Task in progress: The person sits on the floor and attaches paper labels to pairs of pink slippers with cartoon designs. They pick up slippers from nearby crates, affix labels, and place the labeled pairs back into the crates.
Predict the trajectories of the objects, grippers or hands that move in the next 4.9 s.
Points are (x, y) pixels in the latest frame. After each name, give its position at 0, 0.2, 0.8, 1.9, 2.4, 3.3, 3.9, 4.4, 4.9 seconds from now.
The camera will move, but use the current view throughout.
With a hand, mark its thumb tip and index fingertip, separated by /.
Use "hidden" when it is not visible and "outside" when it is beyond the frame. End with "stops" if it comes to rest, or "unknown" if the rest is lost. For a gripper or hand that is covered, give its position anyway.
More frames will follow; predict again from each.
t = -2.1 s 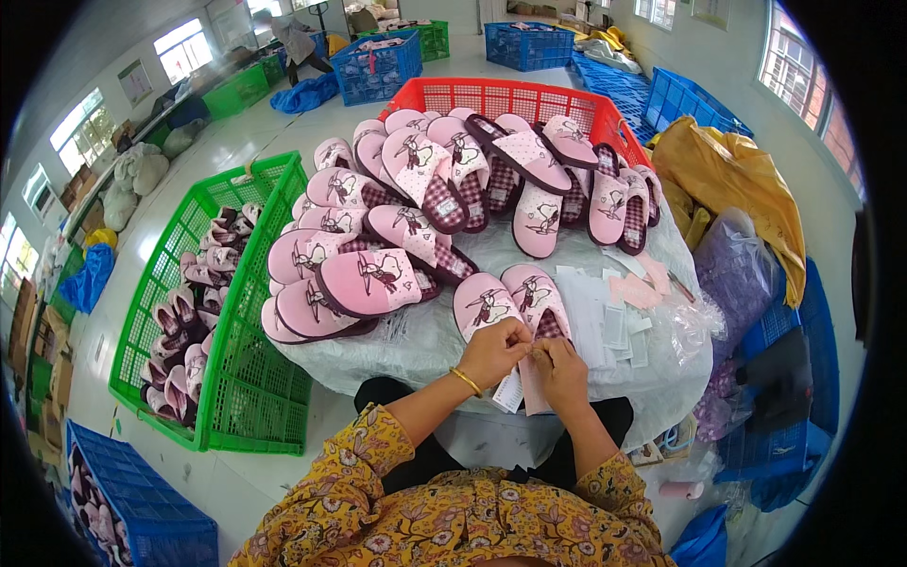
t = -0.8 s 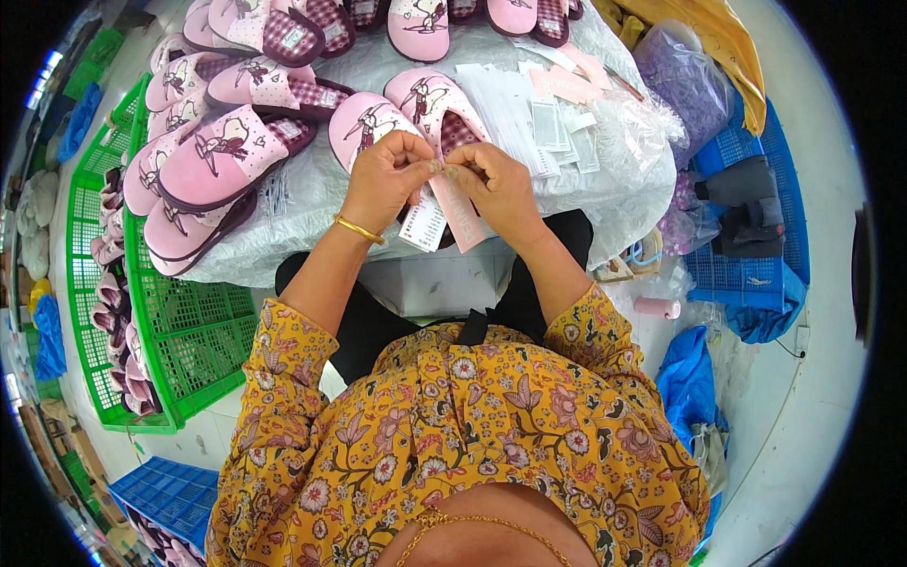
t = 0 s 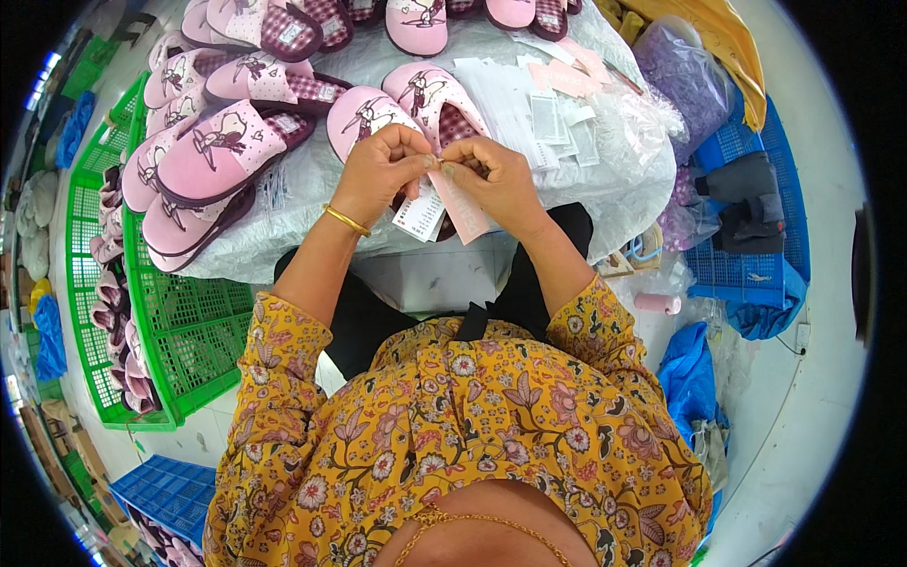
pair of pink slippers: (408, 125) (408, 125) (408, 125) (408, 125) (408, 125) (408, 125) (394, 150) (416, 100) outside
white and pink paper labels: (442, 208) (441, 209) (439, 205) (440, 206) (448, 209) (470, 192) (443, 213) (506, 191) hidden
left hand: (432, 160)/(428, 153) (432, 163)/(425, 154) (398, 184)/(401, 173) (398, 195)/(400, 187) (402, 209)/(413, 210) (480, 269)/(472, 214) (339, 185)/(337, 183) (338, 195)/(338, 190) (360, 215)/(357, 208)
right hand: (446, 169)/(451, 160) (446, 169)/(451, 161) (457, 187)/(461, 180) (481, 223)/(497, 194) (466, 251)/(490, 202) (501, 242)/(504, 212) (395, 154)/(410, 100) (463, 105)/(445, 76) outside

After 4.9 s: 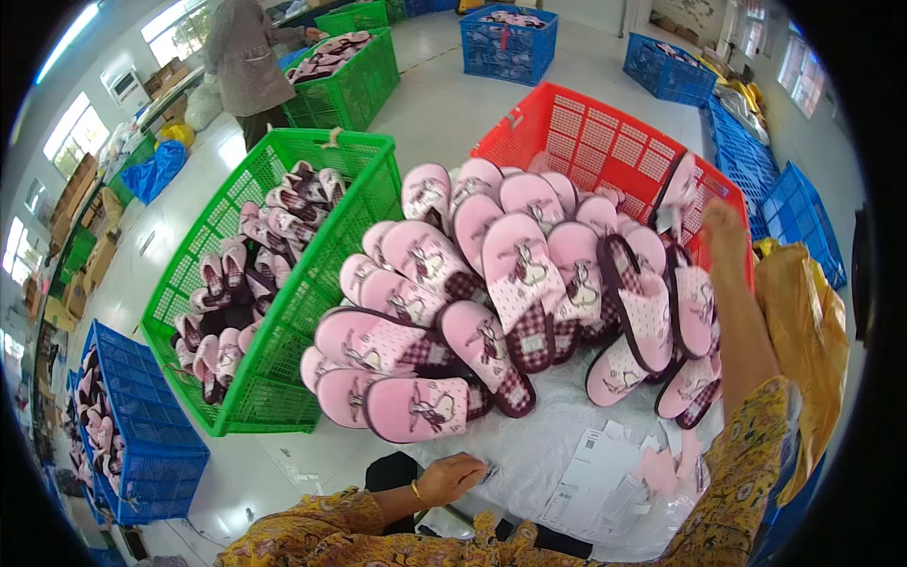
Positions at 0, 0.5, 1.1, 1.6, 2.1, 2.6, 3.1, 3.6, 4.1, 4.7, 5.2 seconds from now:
white card with handwriting: hidden hidden (288, 96) (288, 96) (288, 96) (288, 96) (288, 96) (288, 96) (278, 144) (233, 159) (241, 131)
left hand: (479, 476)/(481, 469) (378, 515)/(379, 512) (315, 531)/(314, 531) (273, 522)/(274, 524) (216, 514)/(220, 520) (234, 524)/(238, 529) (144, 423)/(146, 429) (143, 386)/(144, 389) (130, 310)/(131, 312) (148, 274)/(149, 278) (165, 217)/(166, 221)
right hand: (706, 216)/(706, 207) (593, 289)/(589, 290) (458, 285)/(456, 285) (274, 302)/(277, 302) (201, 329)/(206, 328) (190, 321)/(195, 321) (165, 294)/(169, 295) (170, 192)/(171, 198) (183, 141)/(200, 139) (167, 137)/(177, 134) (181, 109)/(191, 105)

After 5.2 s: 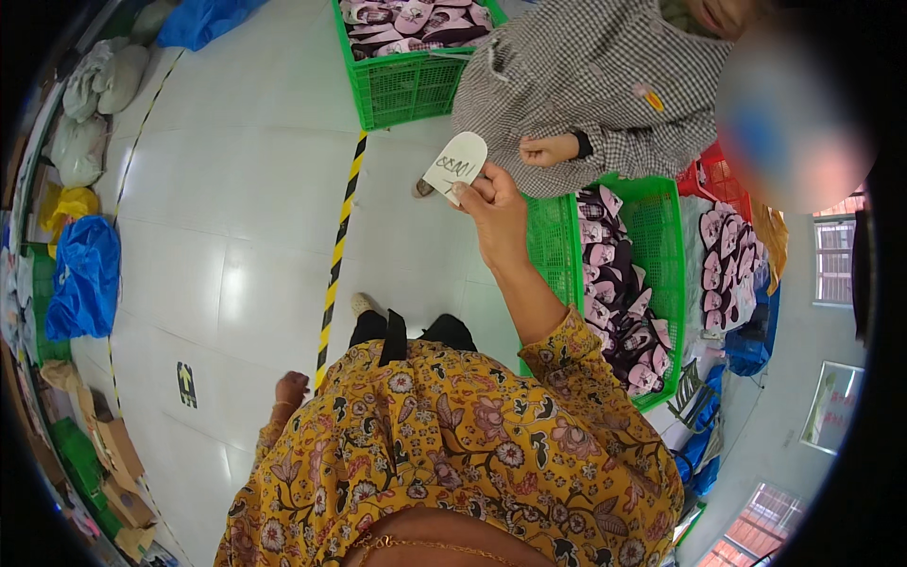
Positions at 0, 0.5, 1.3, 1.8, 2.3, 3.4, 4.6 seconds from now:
white card with handwriting: (456, 164) (438, 114) (455, 85) (464, 95) (457, 78) (450, 99) hidden
pink slipper with purple sole: hidden hidden (388, 31) (388, 31) (388, 31) (377, 39) outside
left hand: (305, 378)/(303, 380) (281, 303)/(279, 307) (271, 186)/(272, 181) (301, 98)/(299, 105) (373, 74)/(370, 78) (361, 37)/(361, 30) outside
right hand: (459, 185)/(470, 163) (422, 86)/(431, 79) (441, 31)/(444, 33) (464, 52)/(464, 55) (458, 43)/(460, 47) (429, 56)/(435, 56) outside

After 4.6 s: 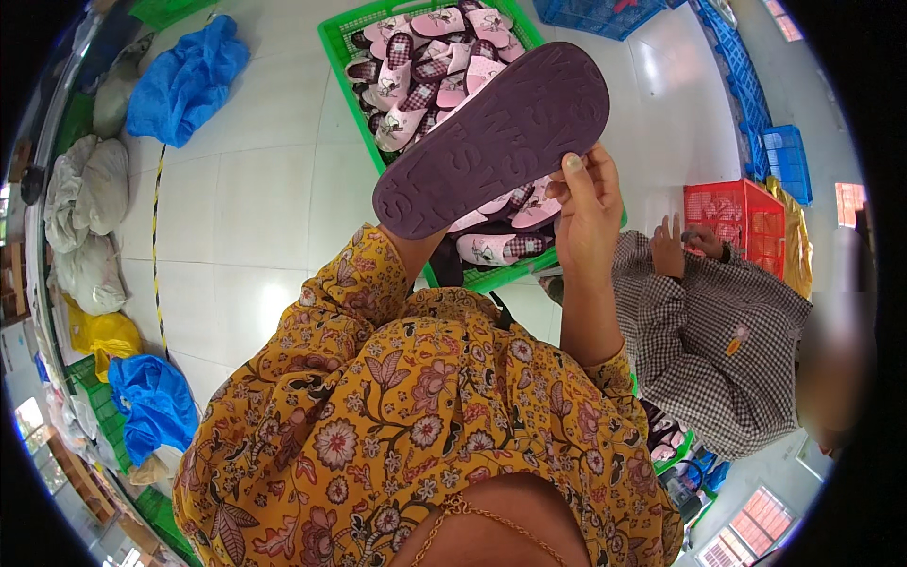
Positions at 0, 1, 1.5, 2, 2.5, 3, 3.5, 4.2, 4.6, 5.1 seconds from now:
pink slipper with purple sole: (493, 139) (467, 192) (473, 193) (471, 186) (468, 178) (489, 172) (473, 175) (489, 173) (493, 169) (510, 179)
left hand: (501, 130)/(509, 112) (472, 180)/(479, 148) (480, 178)/(487, 142) (489, 168)/(493, 129) (490, 164)/(494, 124) (502, 171)/(522, 129) (404, 171)/(444, 160) (416, 172)/(455, 158) (422, 169)/(461, 154) (439, 175)/(476, 162)
right hand: (572, 158)/(576, 135) (554, 220)/(561, 190) (561, 217)/(567, 190) (559, 210)/(568, 178) (562, 201)/(571, 168) (559, 154)/(582, 122) (544, 148)/(564, 115) (558, 149)/(577, 120) (560, 144)/(576, 115) (577, 156)/(591, 127)

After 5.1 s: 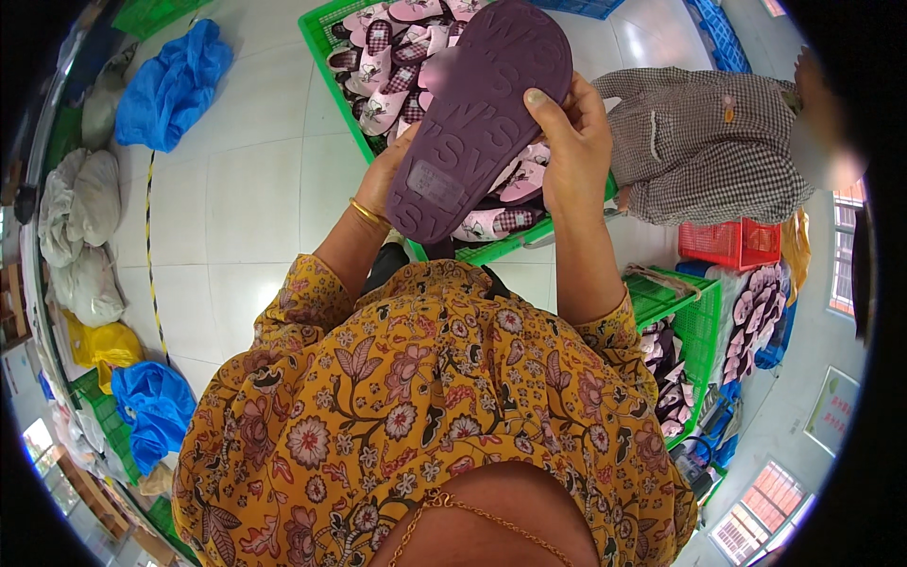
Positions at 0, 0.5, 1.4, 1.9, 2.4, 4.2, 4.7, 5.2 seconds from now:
pink slipper with purple sole: (479, 120) (474, 131) (431, 166) (416, 137) (416, 137) (416, 137) (416, 137) hidden
left hand: (421, 132)/(455, 120) (434, 129)/(464, 121) (455, 105)/(452, 80) outside/(659, 441) outside unknown
right hand: (534, 94)/(548, 72) (531, 102)/(538, 80) (515, 316)/(519, 316) (495, 216)/(497, 219) (513, 256)/(514, 259) (329, 144)/(339, 138) (303, 103)/(306, 103) (259, 32)/(264, 34)

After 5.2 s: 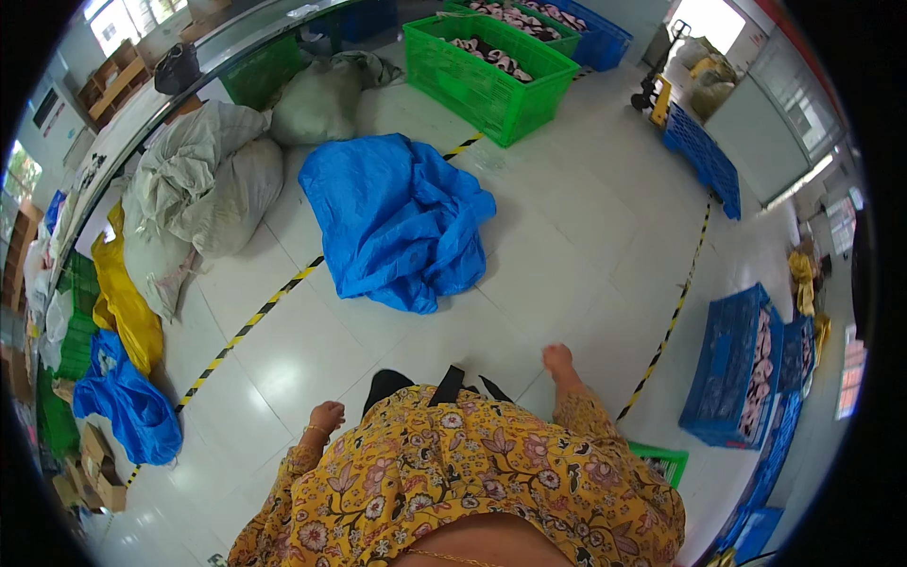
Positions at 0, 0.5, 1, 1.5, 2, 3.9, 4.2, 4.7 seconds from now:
left hand: (343, 409)/(344, 410) (309, 322)/(312, 323) (314, 306)/(315, 308) (325, 348)/(323, 351) (369, 190)/(369, 195) (305, 125)/(304, 126) (321, 116)/(320, 119) (273, 140)/(273, 140)
right hand: (544, 349)/(544, 352) (487, 287)/(488, 292) (478, 268)/(481, 271) (425, 224)/(425, 227) (522, 209)/(523, 211) (339, 182)/(333, 183) (326, 194)/(322, 200) (328, 196)/(334, 203)

